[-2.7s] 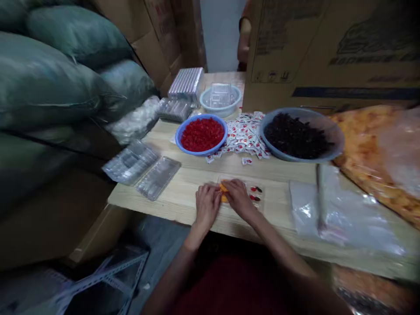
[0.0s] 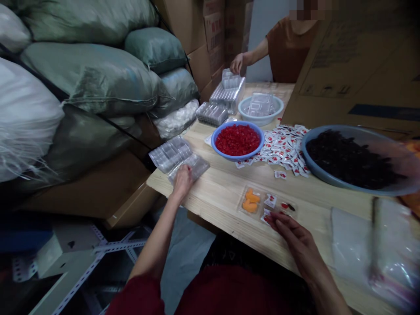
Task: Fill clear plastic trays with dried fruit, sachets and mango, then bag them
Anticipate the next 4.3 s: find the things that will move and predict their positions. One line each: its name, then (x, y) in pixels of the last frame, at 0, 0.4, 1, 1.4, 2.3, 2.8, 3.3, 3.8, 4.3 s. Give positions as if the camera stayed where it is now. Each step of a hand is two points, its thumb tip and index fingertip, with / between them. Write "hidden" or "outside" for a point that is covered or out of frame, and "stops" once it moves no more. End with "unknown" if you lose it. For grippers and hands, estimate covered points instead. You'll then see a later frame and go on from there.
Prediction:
clear plastic compartment tray: (268, 208) (268, 208) (268, 208) (269, 198) (270, 213) (260, 204) (262, 207) (285, 211) (280, 209)
clear plastic tray lid: (189, 171) (245, 217) (270, 203) (270, 197) (271, 214) (261, 204) (263, 207) (287, 211) (281, 209)
orange mango pieces: (251, 201) (251, 201) (251, 201) (256, 189) (259, 215) (249, 207) (252, 212) (274, 214) (269, 213)
left hand: (191, 171)/(192, 171) (229, 206)/(233, 208) (246, 191)/(246, 184) (250, 186)/(249, 186) (262, 212)/(259, 203) (251, 204)/(249, 197) (254, 208)/(252, 201) (275, 210)/(272, 203) (270, 209)/(269, 203)
right hand: (278, 222)/(273, 214) (271, 214)/(266, 202) (291, 209)/(301, 201) (290, 201)/(297, 197) (337, 236)/(342, 228) (400, 268)/(392, 260) (366, 259)/(355, 262) (352, 241)/(350, 251) (408, 273)/outside

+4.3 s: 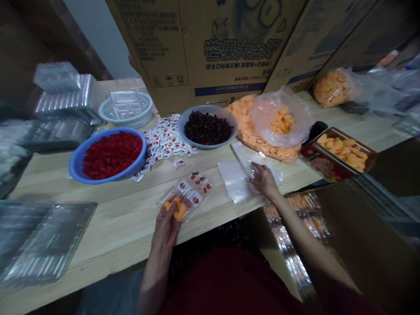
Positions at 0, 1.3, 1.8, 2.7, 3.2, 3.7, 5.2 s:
clear plastic compartment tray: (187, 195) (189, 196) (187, 201) (188, 196) (206, 191) (215, 198) (237, 185)
clear plastic tray lid: (187, 195) (189, 196) (187, 202) (187, 197) (206, 191) (215, 199) (238, 185)
orange mango pieces: (176, 208) (178, 209) (174, 217) (178, 211) (194, 203) (201, 209) (224, 194)
left hand: (177, 203)/(175, 198) (178, 204)/(177, 199) (173, 210)/(174, 203) (177, 205)/(177, 198) (196, 197)/(193, 191) (207, 204)/(202, 197) (222, 200)/(222, 195)
right hand: (252, 177)/(253, 163) (236, 184)/(236, 186) (227, 185)/(228, 186) (228, 183)/(234, 185) (236, 180)/(237, 183) (234, 177)/(233, 180) (233, 199)/(232, 204)

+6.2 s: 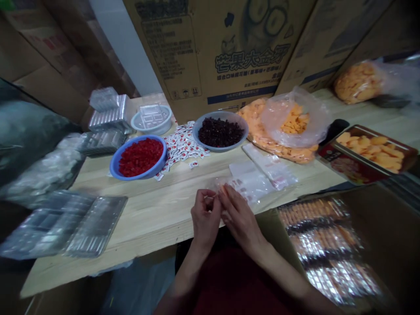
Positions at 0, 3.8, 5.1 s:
clear plastic compartment tray: hidden (25, 228) (197, 202)
left hand: (221, 197)/(216, 198) (16, 238)/(24, 240) (149, 163)/(150, 162)
right hand: (227, 215)/(223, 192) (196, 215)/(196, 212) (204, 185)/(199, 182)

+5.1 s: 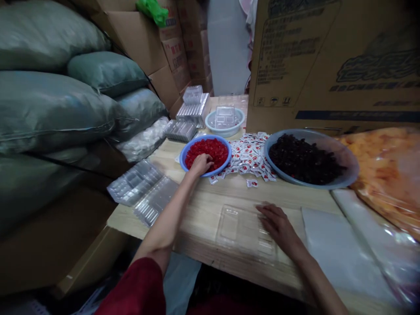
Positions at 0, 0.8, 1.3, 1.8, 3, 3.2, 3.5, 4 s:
red dried fruit piece: hidden (214, 172) (263, 220) (267, 220) stops
dark dried fruit piece: hidden (289, 162) (282, 208) (271, 222) stops
red dried fruit piece: hidden hidden hidden hidden (201, 157) (204, 159) (260, 223) (268, 227)
dark dried fruit piece: hidden hidden hidden hidden (312, 163) (317, 170) (273, 229) (275, 233)
left hand: (210, 163)/(211, 162) (220, 175)/(217, 172) (267, 223)/(270, 226) (255, 185)/(257, 180) (202, 157)/(201, 158) (204, 161)/(204, 158) (257, 225)/(260, 224) (272, 237)/(277, 239)
right hand: (263, 217)/(256, 209) (286, 166)/(286, 165) (286, 207)/(286, 208) (281, 219)/(274, 216) (311, 163)/(314, 166) (315, 170)/(319, 172) (275, 231)/(275, 232) (280, 234)/(274, 234)

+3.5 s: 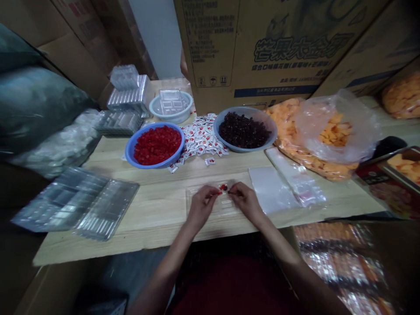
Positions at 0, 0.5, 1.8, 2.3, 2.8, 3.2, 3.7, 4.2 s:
red dried fruit pieces: hidden hidden (169, 143) (209, 185) (230, 205) stops
small white and red sachet: hidden hidden (210, 162) (210, 162) (210, 162) (211, 162) (204, 174) (207, 188)
small white and red sachet: hidden hidden hidden hidden hidden hidden (225, 154) (215, 199)
left hand: (217, 194)/(219, 192) (229, 199)/(234, 199) (173, 144)/(169, 143) (211, 185)/(212, 183) (231, 205)/(232, 207) (213, 164)/(214, 161) (204, 176)/(206, 173) (203, 188)/(207, 181)
right hand: (231, 193)/(231, 194) (235, 194)/(231, 196) (241, 201)/(237, 199) (244, 206)/(240, 206) (238, 209)/(232, 205) (230, 167)/(226, 162) (228, 155)/(225, 156) (223, 204)/(218, 204)

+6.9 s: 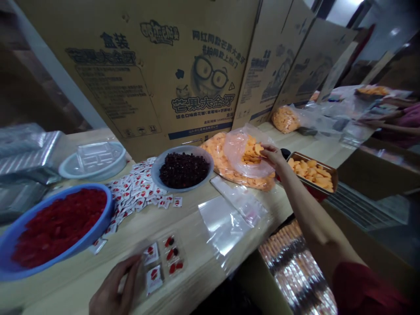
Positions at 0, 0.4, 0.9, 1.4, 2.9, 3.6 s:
orange mango piece: (259, 150) (176, 248) (124, 277) (131, 274) stops
orange mango piece: (260, 152) (181, 256) (163, 254) (141, 283) (132, 297) (132, 297)
left hand: (137, 269)/(139, 259) (168, 282)/(174, 260) (114, 290)/(107, 283) (113, 289)/(120, 279) (115, 296)/(120, 272) (63, 306)/(62, 286)
right hand: (259, 150)/(263, 147) (179, 260)/(181, 245) (157, 253)/(163, 245) (136, 277)/(137, 272) (127, 285)/(118, 278) (160, 269)/(152, 273)

